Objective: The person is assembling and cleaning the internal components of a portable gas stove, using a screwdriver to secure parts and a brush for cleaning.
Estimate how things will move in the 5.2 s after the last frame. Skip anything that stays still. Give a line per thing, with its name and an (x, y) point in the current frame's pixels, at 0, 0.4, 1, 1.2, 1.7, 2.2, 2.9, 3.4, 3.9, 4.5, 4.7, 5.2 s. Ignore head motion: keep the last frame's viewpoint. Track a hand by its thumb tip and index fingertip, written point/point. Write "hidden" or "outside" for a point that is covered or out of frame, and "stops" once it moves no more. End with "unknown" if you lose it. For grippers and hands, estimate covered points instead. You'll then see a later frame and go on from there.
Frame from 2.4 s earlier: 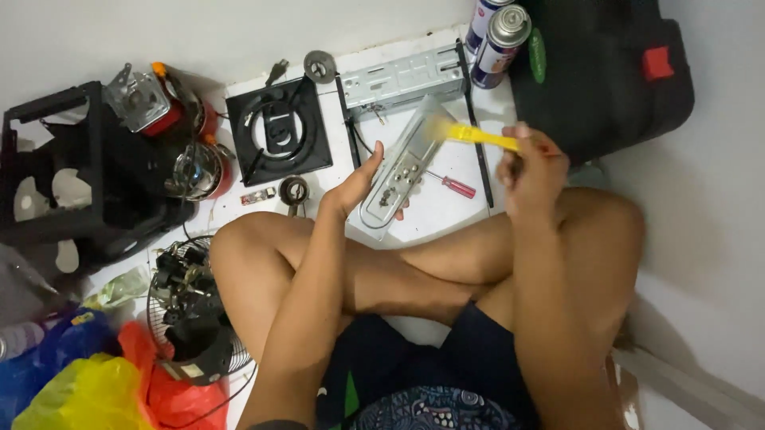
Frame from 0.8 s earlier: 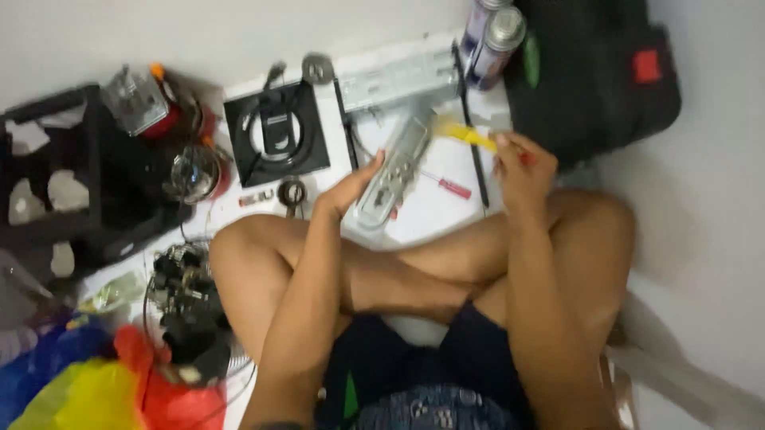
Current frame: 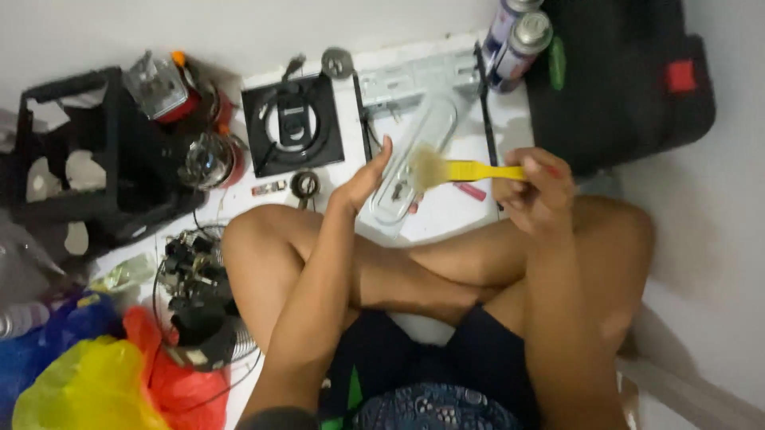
long silver metal cover plate: (416, 158) (365, 127) (364, 121) (369, 118) (408, 151) (416, 186) (414, 157) (415, 162) (413, 163) (413, 173) (414, 175) (417, 182)
yellow paintbrush with red tip: (485, 171) (450, 230) (439, 200) (436, 195) (456, 198) (490, 167) (565, 135) (469, 144) (463, 152) (503, 157) (474, 166) (491, 160)
left hand: (377, 138)/(388, 150) (326, 131)/(394, 141) (324, 128)/(398, 145) (336, 126)/(398, 140) (369, 131)/(378, 144) (406, 137)/(423, 192) (385, 132)/(425, 181) (388, 137)/(421, 186) (389, 139)/(420, 186) (404, 149)/(419, 184) (406, 151)/(418, 188) (411, 156)/(423, 194)
right hand: (527, 159)/(509, 157) (469, 225)/(475, 213) (456, 204)/(456, 191) (450, 191)/(447, 186) (492, 186)/(478, 188) (518, 165)/(511, 156) (560, 163)/(527, 165) (494, 156)/(483, 173) (489, 161)/(485, 172) (515, 150)/(518, 146) (503, 159)/(499, 149) (544, 155)/(521, 146)

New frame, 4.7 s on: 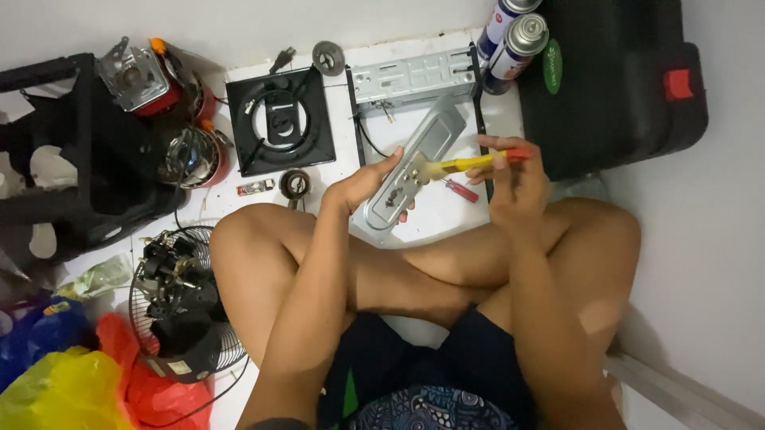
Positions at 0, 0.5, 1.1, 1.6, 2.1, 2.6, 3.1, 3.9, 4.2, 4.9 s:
long silver metal cover plate: (409, 170) (412, 177) (413, 178) (417, 179) (420, 174) (419, 161) (415, 160) (404, 132) (398, 129) (396, 124)
yellow paintbrush with red tip: (473, 162) (489, 157) (496, 149) (508, 144) (471, 172) (457, 175) (448, 188) (454, 172) (458, 183) (448, 178)
left hand: (403, 145)/(412, 183) (408, 149)/(417, 189) (407, 151)/(418, 182) (414, 149)/(423, 178) (415, 144)/(423, 170) (396, 132)/(425, 168) (392, 129)/(417, 160) (371, 117)/(420, 145) (367, 114)/(408, 126) (363, 120)/(370, 123)
right hand: (503, 157)/(498, 146) (542, 154)/(519, 144) (536, 158)/(519, 144) (563, 153)/(541, 139) (520, 175)/(498, 164) (482, 188)/(478, 175) (480, 191)/(467, 180) (465, 200)/(461, 181) (483, 195)/(474, 182) (476, 197)/(469, 180)

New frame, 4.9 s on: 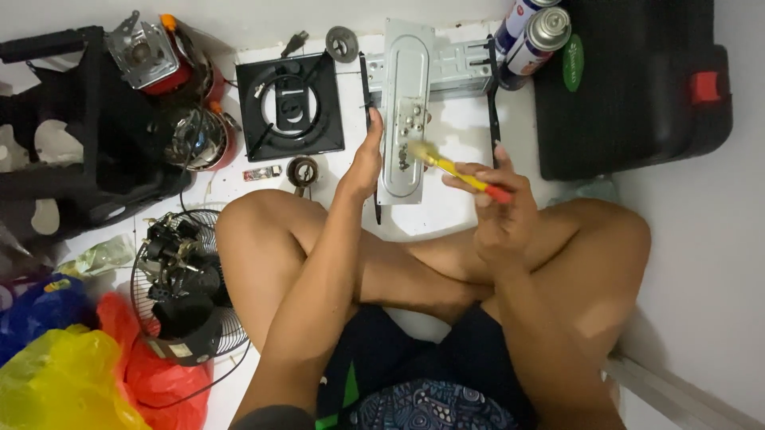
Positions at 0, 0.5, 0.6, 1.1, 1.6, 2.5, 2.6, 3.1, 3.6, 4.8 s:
long silver metal cover plate: (405, 115) (409, 117) (410, 117) (411, 118) (412, 118) (413, 119) (415, 118) (414, 121) (418, 118) (409, 149)
yellow paintbrush with red tip: (460, 173) (456, 201) (455, 188) (453, 191) (446, 195) (455, 206) (458, 177) (455, 193) (469, 183) (438, 168)
left hand: (373, 109)/(377, 113) (386, 104)/(423, 118) (387, 104)/(418, 116) (380, 105)/(422, 118) (374, 112)/(386, 114) (381, 116)/(424, 125) (384, 119)/(391, 124) (390, 123)/(429, 133) (397, 120)/(434, 137) (369, 119)/(386, 130)
right hand: (488, 194)/(481, 176) (489, 196)/(487, 162) (475, 199)/(475, 177) (478, 204)/(476, 177) (447, 220)/(464, 188) (483, 212)/(486, 186) (463, 214)/(483, 188) (482, 207)/(487, 188) (472, 209)/(493, 180) (446, 178)/(451, 162)

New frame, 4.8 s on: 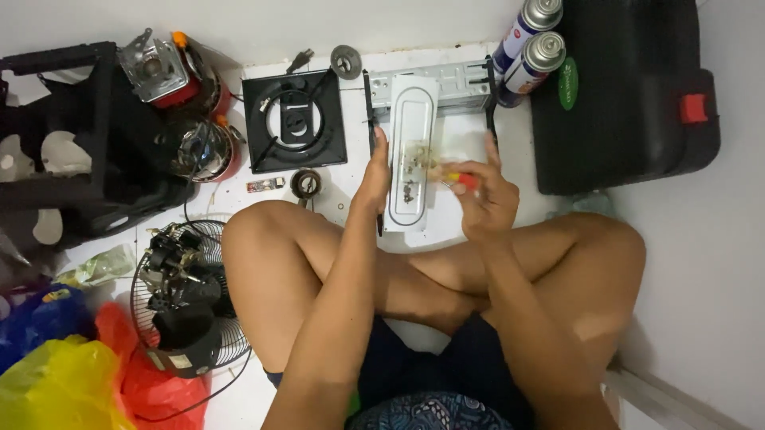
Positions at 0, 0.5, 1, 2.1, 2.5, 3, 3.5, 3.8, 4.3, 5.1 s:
long silver metal cover plate: (411, 155) (424, 162) (429, 163) (434, 170) stops
yellow paintbrush with red tip: (442, 172) (451, 173) (455, 177) (477, 143) (491, 140) (517, 122) (490, 151) (509, 165) (512, 148) (497, 157)
left hand: (374, 125)/(388, 136) (398, 128)/(429, 142) (393, 135)/(413, 148) (412, 129)/(447, 151) (404, 134)/(440, 152) (406, 132)/(440, 148) (410, 133)/(442, 150) (405, 134)/(442, 153) (413, 132)/(444, 150) (420, 130)/(436, 144)
right hand: (450, 182)/(454, 166) (466, 177)/(467, 160) (471, 167)/(467, 158) (479, 155)/(508, 118) (505, 149)/(514, 130) (522, 149)/(539, 117) (520, 147)/(531, 120) (545, 163)/(536, 145) (542, 176)/(525, 145) (547, 168)/(518, 143)

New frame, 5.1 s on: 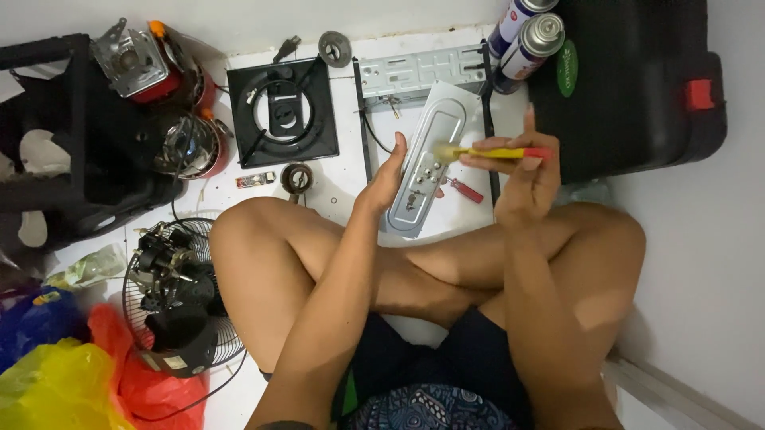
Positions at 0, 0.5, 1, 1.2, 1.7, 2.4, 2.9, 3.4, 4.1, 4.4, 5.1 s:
long silver metal cover plate: (428, 162) (428, 164) (435, 171) (438, 173) (430, 166) (431, 167) (430, 165) (425, 162) (423, 158) (423, 155) (444, 146)
yellow paintbrush with red tip: (491, 153) (506, 141) (500, 135) (507, 125) (520, 132) (495, 155) (480, 143) (479, 152) (523, 142) (503, 151) (497, 158)
left hand: (412, 126)/(429, 138) (414, 127)/(442, 148) (414, 144)/(442, 163) (431, 148)/(452, 170) (401, 135)/(444, 163) (400, 134)/(444, 155) (402, 136)/(434, 148) (399, 133)/(439, 151) (397, 131)/(434, 143) (394, 134)/(430, 136) (441, 172)/(438, 121)
right hand: (543, 164)/(513, 137) (534, 165)/(521, 134) (533, 160)/(522, 133) (534, 157)/(522, 124) (556, 157)/(540, 130) (560, 160)/(521, 142) (515, 168)/(501, 145) (518, 166)/(506, 150) (547, 145)/(544, 140) (561, 150)/(538, 147) (482, 153)/(469, 162)

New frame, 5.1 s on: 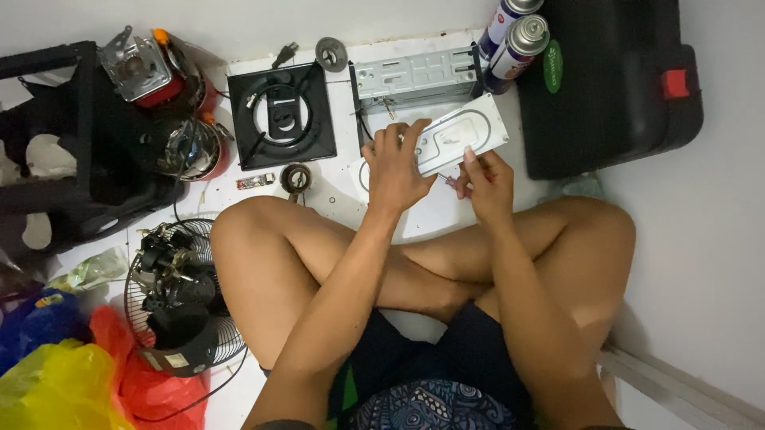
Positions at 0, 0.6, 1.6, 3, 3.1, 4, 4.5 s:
long silver metal cover plate: (435, 145) (423, 148) (427, 167) (378, 150) (377, 151) (457, 198) (435, 187)
yellow paintbrush with red tip: (484, 152) (480, 158) (502, 143) (432, 219) stops
pale blue-green cloth: (577, 188) (577, 188) (577, 188) (558, 194) (558, 193) (478, 192) (483, 194)
left hand: (433, 171)/(428, 120) (427, 151)/(429, 170) (434, 157)/(437, 165) (318, 145)/(413, 143) (316, 150)/(411, 141) (458, 181)/(454, 180) (425, 167)/(436, 171)
right hand: (472, 151)/(460, 160) (489, 147)/(483, 140) (539, 136)/(514, 139) (572, 184)/(589, 191) (575, 184)/(590, 192) (467, 174)/(479, 162) (430, 175)/(432, 171)

